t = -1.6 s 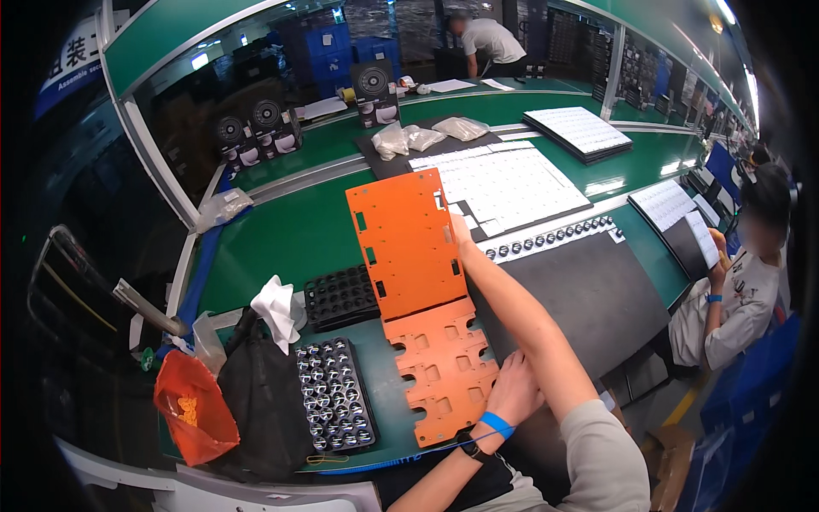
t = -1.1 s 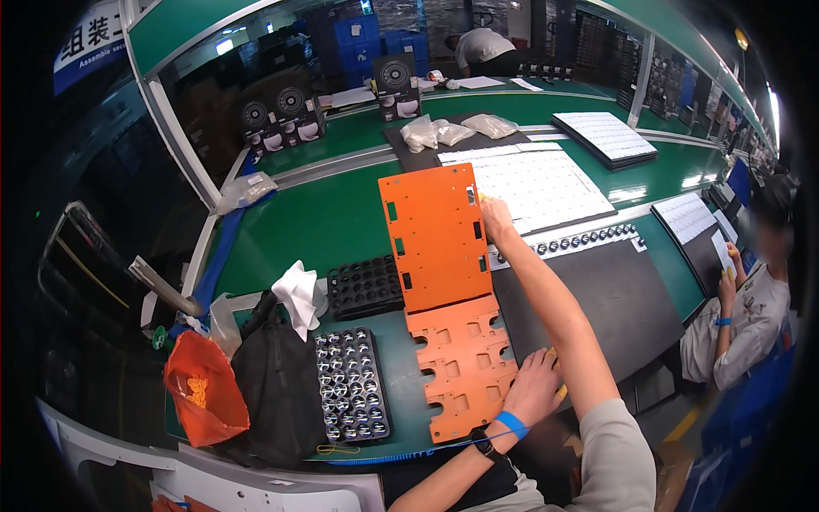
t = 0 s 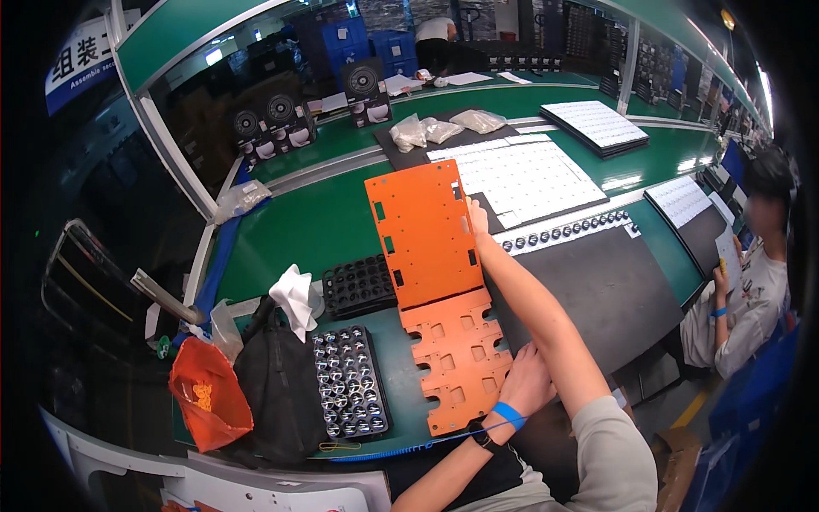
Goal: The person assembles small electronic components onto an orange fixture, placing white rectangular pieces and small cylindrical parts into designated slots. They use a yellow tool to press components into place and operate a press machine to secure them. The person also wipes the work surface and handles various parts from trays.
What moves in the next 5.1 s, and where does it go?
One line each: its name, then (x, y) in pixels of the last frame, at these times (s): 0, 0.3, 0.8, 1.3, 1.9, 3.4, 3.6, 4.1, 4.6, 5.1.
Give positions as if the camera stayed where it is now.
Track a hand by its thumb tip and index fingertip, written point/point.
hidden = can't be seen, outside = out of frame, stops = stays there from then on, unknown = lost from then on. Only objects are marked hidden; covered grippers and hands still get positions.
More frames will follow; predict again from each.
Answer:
stack of small white circuit boards: hidden hidden hidden (485, 178) (506, 293) (507, 313) stops
left hand: (557, 369)/(556, 349) (555, 371)/(555, 351) (556, 370)/(557, 347) (558, 368)/(552, 348) (488, 280)/(478, 274) (499, 290)/(520, 291) stops
right hand: (452, 219)/(454, 216) (449, 223)/(450, 221) (456, 219)/(458, 219) (491, 185)/(489, 191) (521, 296)/(517, 289) (456, 230)/(455, 226) (454, 226)/(454, 220) (462, 211)/(464, 214) (460, 234)/(461, 228) (464, 218)/(467, 217)

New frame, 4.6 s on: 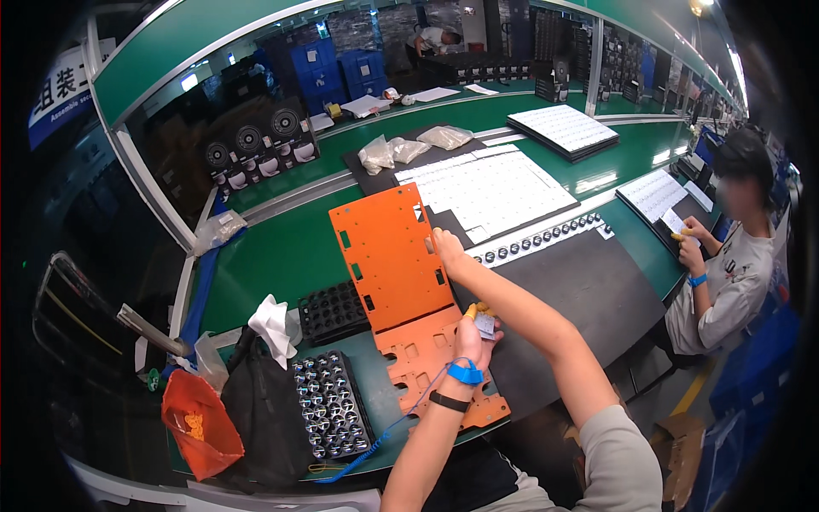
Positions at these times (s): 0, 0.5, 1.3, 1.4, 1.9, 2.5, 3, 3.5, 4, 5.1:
small white circuit board: hidden hidden (480, 246) (488, 272) (479, 312) hidden hidden hidden hidden hidden
right hand: (433, 252)/(434, 246) (435, 236)/(438, 235) (483, 245)/(483, 235) (488, 271)/(488, 261) (479, 314)/(482, 303) (427, 223)/(426, 213) (418, 232)/(420, 225) (417, 236)/(419, 230) (425, 223)/(429, 221) (446, 227)/(447, 216)

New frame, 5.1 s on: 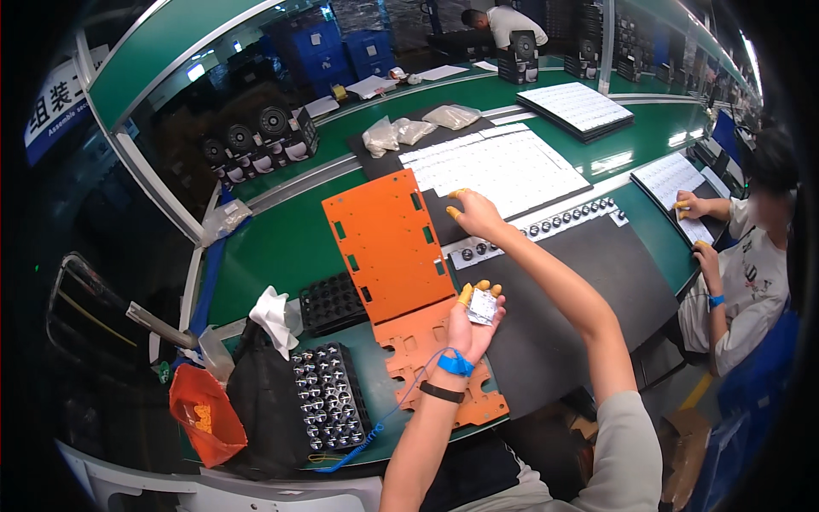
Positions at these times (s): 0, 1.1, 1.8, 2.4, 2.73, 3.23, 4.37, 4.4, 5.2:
stack of small white circuit boards: (481, 307) (484, 307) (489, 301) (469, 313) (441, 414) (405, 459) (386, 459) (386, 459) (381, 465)
small white circuit board: hidden hidden (479, 220) (470, 315) hidden hidden hidden hidden hidden
left hand: (467, 285)/(485, 282) (468, 283)/(485, 290) (478, 279)/(490, 278) (460, 289)/(482, 286) (421, 396)/(438, 392) (397, 466)/(404, 441) (361, 457)/(383, 430) (362, 458)/(382, 430) (368, 465)/(378, 435)
right hand: (451, 210)/(453, 199) (435, 227)/(437, 220) (491, 219)/(483, 204) (487, 330)/(482, 319) (431, 358)/(425, 351) (334, 411)/(342, 394) (411, 459)/(393, 446) (411, 458)/(393, 445) (404, 462)/(390, 445)

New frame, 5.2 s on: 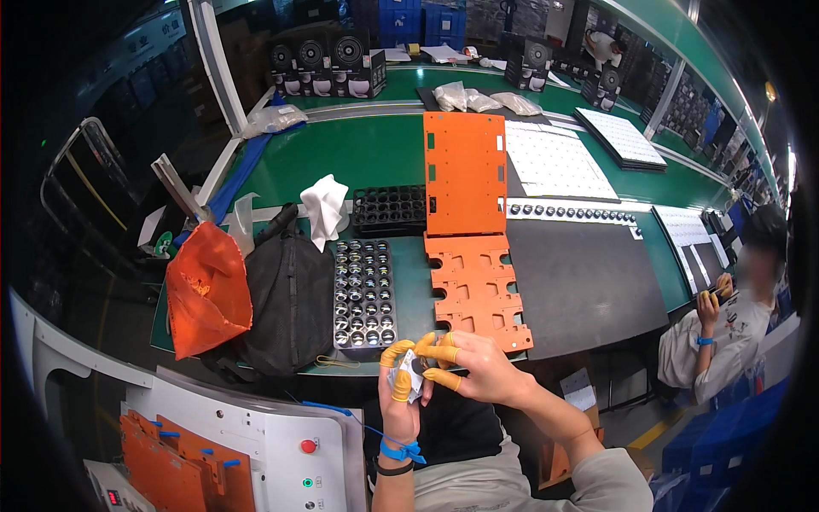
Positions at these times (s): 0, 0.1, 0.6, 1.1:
stack of small white circuit boards: (407, 375) (407, 378) (420, 377) (427, 378)
small black cylindrical lens: (421, 364) (422, 365) (431, 365) (440, 371)
left hand: (399, 370)/(408, 344) (402, 372)/(410, 345) (412, 370)/(421, 345) (401, 363)/(437, 350)
right hand: (430, 376)/(424, 352) (431, 377)/(425, 354) (442, 379)/(437, 355) (456, 382)/(445, 362)

